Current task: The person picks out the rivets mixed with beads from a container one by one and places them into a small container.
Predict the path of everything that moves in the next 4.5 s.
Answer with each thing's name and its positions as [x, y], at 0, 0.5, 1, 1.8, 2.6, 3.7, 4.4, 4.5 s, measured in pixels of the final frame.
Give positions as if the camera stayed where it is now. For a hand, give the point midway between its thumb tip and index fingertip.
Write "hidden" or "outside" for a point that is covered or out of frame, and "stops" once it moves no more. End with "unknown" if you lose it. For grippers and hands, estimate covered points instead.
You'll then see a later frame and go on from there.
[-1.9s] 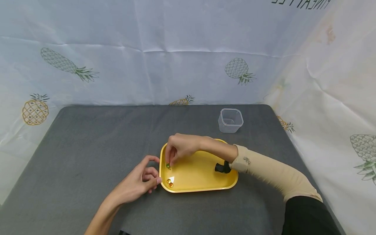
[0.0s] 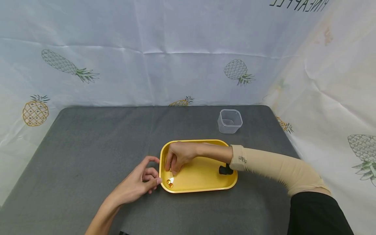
small metal rivet: hidden hidden hidden hidden hidden [172, 162] [182, 143] [184, 140]
right hand: [170, 175] [169, 176] [168, 176] [169, 178] [170, 180] [173, 162] [184, 144] [186, 141]

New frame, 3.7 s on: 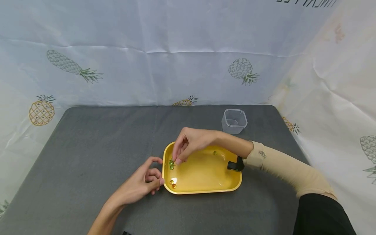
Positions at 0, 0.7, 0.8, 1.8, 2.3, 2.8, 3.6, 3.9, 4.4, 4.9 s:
small metal rivet: [175, 163] [185, 144] [187, 141] [213, 120] [225, 112] [233, 111] [233, 114] [231, 116] stops
right hand: [176, 163] [187, 145] [189, 142] [215, 119] [229, 113] [236, 111] [236, 114] [234, 115] stops

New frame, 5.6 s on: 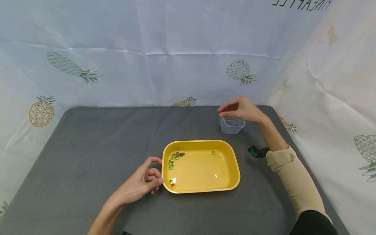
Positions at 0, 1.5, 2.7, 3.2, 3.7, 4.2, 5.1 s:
right hand: [222, 114] [174, 144] [170, 168] [170, 169] [170, 172] [170, 171] [173, 172]

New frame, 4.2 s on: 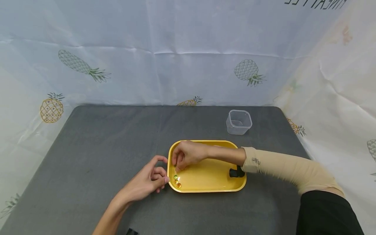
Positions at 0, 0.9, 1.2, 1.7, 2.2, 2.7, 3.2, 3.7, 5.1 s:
right hand: [175, 171] [179, 172] [177, 172] [175, 174] [174, 175] [174, 175] [174, 174] [173, 168] [190, 145]

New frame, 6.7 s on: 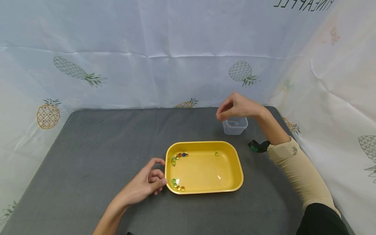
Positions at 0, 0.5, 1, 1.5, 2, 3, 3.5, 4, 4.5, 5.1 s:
small metal rivet: [217, 118] [226, 114] [231, 115] [232, 116] [232, 119] [230, 119] hidden hidden hidden hidden
right hand: [219, 117] [228, 113] [232, 113] [233, 114] [233, 117] [232, 118] [232, 117] [228, 115] [220, 115] [204, 124]

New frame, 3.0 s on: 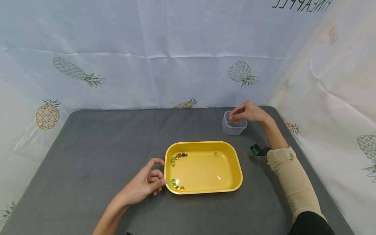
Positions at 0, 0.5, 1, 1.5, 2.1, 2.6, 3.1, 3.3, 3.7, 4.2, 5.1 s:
small metal rivet: [229, 119] hidden hidden hidden hidden hidden hidden hidden hidden [229, 127] [229, 127]
right hand: [231, 118] [231, 117] [227, 116] [220, 115] [203, 125] [189, 135] [176, 149] [175, 153] [172, 161] [171, 168] [171, 170]

